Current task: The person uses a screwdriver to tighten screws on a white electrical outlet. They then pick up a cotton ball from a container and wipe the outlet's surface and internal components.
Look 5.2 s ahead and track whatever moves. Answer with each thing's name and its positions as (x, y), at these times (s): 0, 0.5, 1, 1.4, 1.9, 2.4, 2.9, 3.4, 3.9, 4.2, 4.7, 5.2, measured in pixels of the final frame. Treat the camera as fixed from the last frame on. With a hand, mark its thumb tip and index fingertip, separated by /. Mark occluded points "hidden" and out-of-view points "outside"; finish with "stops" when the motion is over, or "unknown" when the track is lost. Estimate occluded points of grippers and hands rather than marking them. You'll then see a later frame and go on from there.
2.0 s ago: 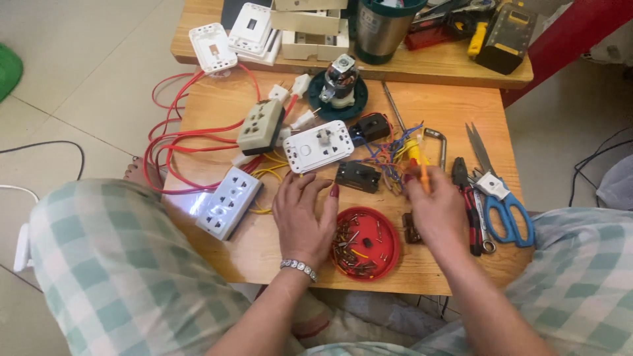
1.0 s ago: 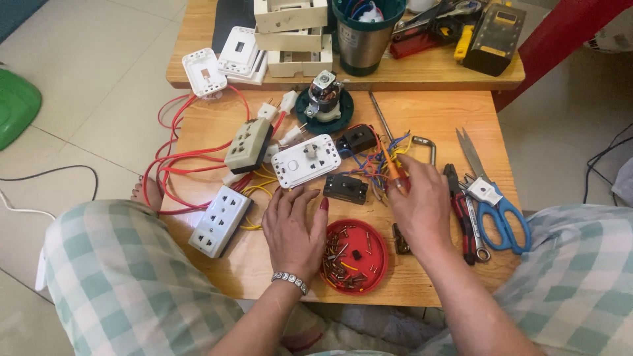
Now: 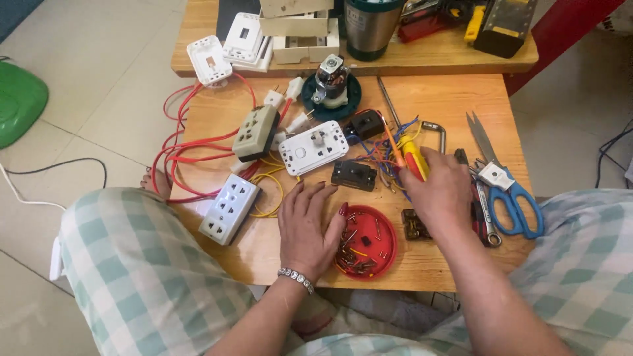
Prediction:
orange tester screwdriver: (396, 150) (396, 150) (396, 150) (407, 144) (405, 135) (404, 127) (403, 119) (407, 130) (441, 118) (467, 109) (458, 120) (469, 140)
yellow-handled screwdriver: (412, 156) (412, 156) (412, 156) (421, 146) (431, 153) (441, 160) (452, 169) stops
bunch of short coloured wires: (386, 155) (386, 155) (386, 155) (394, 144) (385, 130) (397, 132) (391, 133) (393, 128) (415, 127) stops
right hand: (402, 170)/(421, 153) (462, 169)/(462, 164) (387, 184)/(402, 155) (415, 170)/(417, 149) (364, 155)/(386, 124) (409, 136)/(417, 109) (414, 122)/(434, 93) (401, 143)/(401, 116) (444, 131)/(444, 114) (464, 116)/(464, 101) (467, 136)/(476, 136) (495, 159)/(490, 150)

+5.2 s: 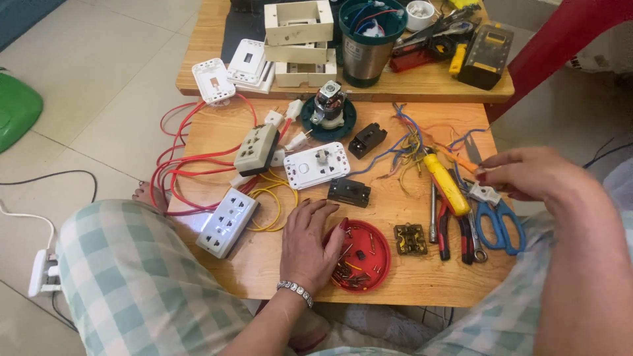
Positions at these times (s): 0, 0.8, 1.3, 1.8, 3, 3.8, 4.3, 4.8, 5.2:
orange tester screwdriver: (461, 161) (418, 205) stops
bunch of short coloured wires: (411, 148) (411, 148) (406, 150) (407, 147) (439, 140) (444, 133) (454, 133) (457, 132) (467, 131)
right hand: (485, 180)/(481, 171) (435, 174)/(446, 146) (421, 172)/(412, 138) (418, 163)/(407, 146) (451, 133)/(463, 122) (411, 159)/(421, 145) (415, 163)/(419, 158) (462, 133)/(473, 128) (428, 142)/(424, 133)

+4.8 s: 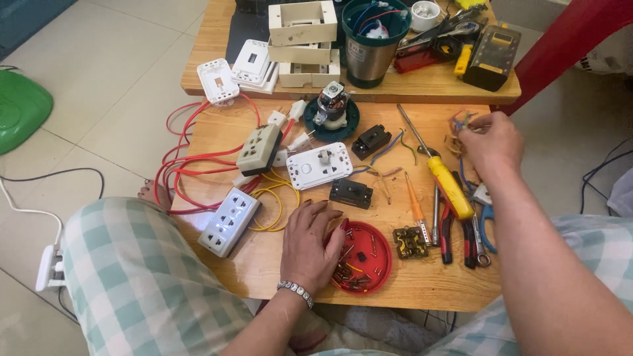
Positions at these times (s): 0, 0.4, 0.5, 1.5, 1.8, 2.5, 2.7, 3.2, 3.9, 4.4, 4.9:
bunch of short coloured wires: (459, 133) (469, 134) (469, 134) (469, 134) (469, 134) (444, 146) (455, 132) (451, 135) (461, 138) stops
left hand: (342, 227)/(337, 216) (341, 227)/(339, 216) (341, 227)/(341, 216) (341, 227)/(341, 217) (341, 226)/(341, 218) (343, 229)/(340, 220) (344, 229)/(340, 220) (342, 229)/(339, 220) (331, 215)/(335, 217) (331, 208)/(328, 195) (331, 211)/(328, 196)
right hand: (465, 134)/(476, 130) (430, 144)/(426, 135) (409, 159)/(410, 146) (390, 177)/(392, 171) (399, 174)/(398, 169) (443, 173)/(431, 165) (454, 141)/(449, 137) (451, 154)/(463, 150) (445, 140)/(447, 133) (397, 90)/(404, 38) (384, 88)/(384, 37)

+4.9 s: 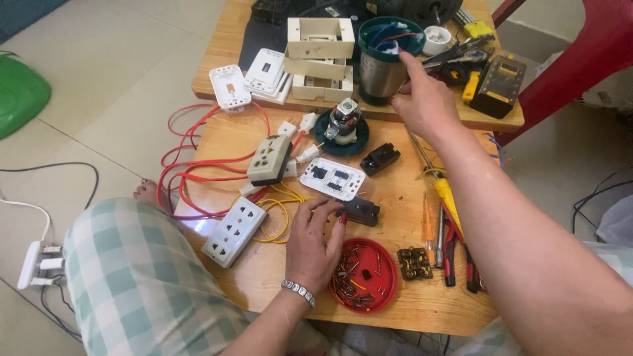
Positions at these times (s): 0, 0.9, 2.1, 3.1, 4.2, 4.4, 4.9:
green and steel container: (388, 57) (428, 121) (363, 169) (350, 162) (424, 166) (441, 170) (419, 191)
white cotton piece: hidden (418, 127) (358, 191) (380, 183) (450, 178) (465, 180) (439, 199)
left hand: (341, 221)/(338, 207) (363, 205)/(356, 183) (310, 162)/(343, 176) (308, 151)/(334, 162) (378, 154)/(382, 178) (402, 172)/(374, 150) (424, 213)/(420, 190)
right hand: (399, 102)/(402, 53) (428, 168)/(436, 158) (362, 198)/(366, 184) (385, 191)/(386, 176) (461, 178)/(458, 166) (481, 179)/(474, 166) (449, 201)/(439, 192)

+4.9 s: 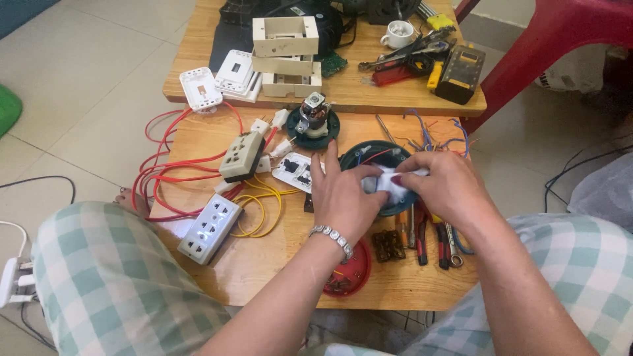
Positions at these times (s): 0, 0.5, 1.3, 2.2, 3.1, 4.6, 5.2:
green and steel container: (380, 175) (380, 179) (393, 179) (395, 187) (406, 135) (373, 102) (373, 102)
white cotton piece: (396, 181) (414, 160) (405, 146) (512, 89) (442, 184) (346, 216) (396, 183)
black rectangular switch: (310, 204) (310, 204) (310, 204) (310, 204) (310, 204) (310, 204) (326, 206)
left hand: (382, 195)/(379, 174) (377, 185)/(376, 179) (403, 166)/(394, 160) (394, 179)/(386, 185) (352, 122)/(343, 114) (336, 217)/(337, 206) (309, 220)/(300, 200)
right hand: (404, 181)/(396, 175) (439, 140)/(439, 140) (409, 140)/(409, 126) (529, 90)/(539, 72) (429, 144)/(430, 148) (361, 220)/(361, 195) (403, 192)/(403, 185)

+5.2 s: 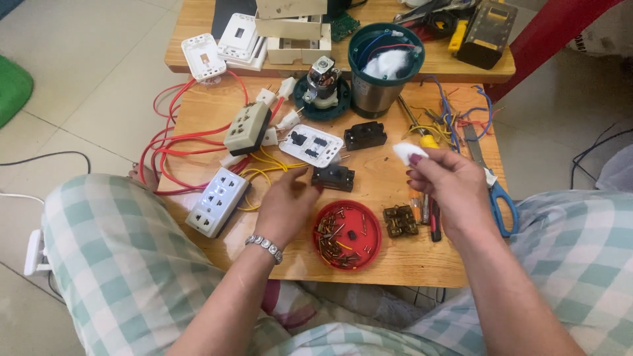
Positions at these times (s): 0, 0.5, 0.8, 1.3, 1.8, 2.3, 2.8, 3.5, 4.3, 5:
white outlet plate with knob: (312, 145) (312, 145) (335, 132) (302, 126) (281, 177) (284, 173) (271, 176) (267, 178) (282, 175) (289, 175)
white cotton piece: (408, 152) (414, 148) (410, 151) (398, 154) (324, 165) (303, 189) (302, 178) (305, 162) (323, 154) (328, 151)
black rectangular switch: (333, 177) (377, 166) (391, 158) stops
left hand: (317, 192)/(307, 172) (371, 188)/(367, 168) (347, 163)/(347, 128) (273, 120)/(283, 124) (294, 181)/(280, 162) (295, 180)/(290, 166) (295, 183)/(292, 169) (298, 183)/(294, 164) (296, 183)/(289, 166) (302, 184)/(296, 166)
right hand: (416, 161)/(416, 154) (421, 156)/(422, 151) (417, 156)/(418, 154) (404, 160)/(405, 154) (335, 167)/(331, 155) (309, 189)/(306, 184) (306, 173)/(302, 169) (311, 163)/(311, 161) (333, 157)/(334, 156) (338, 153)/(331, 144)

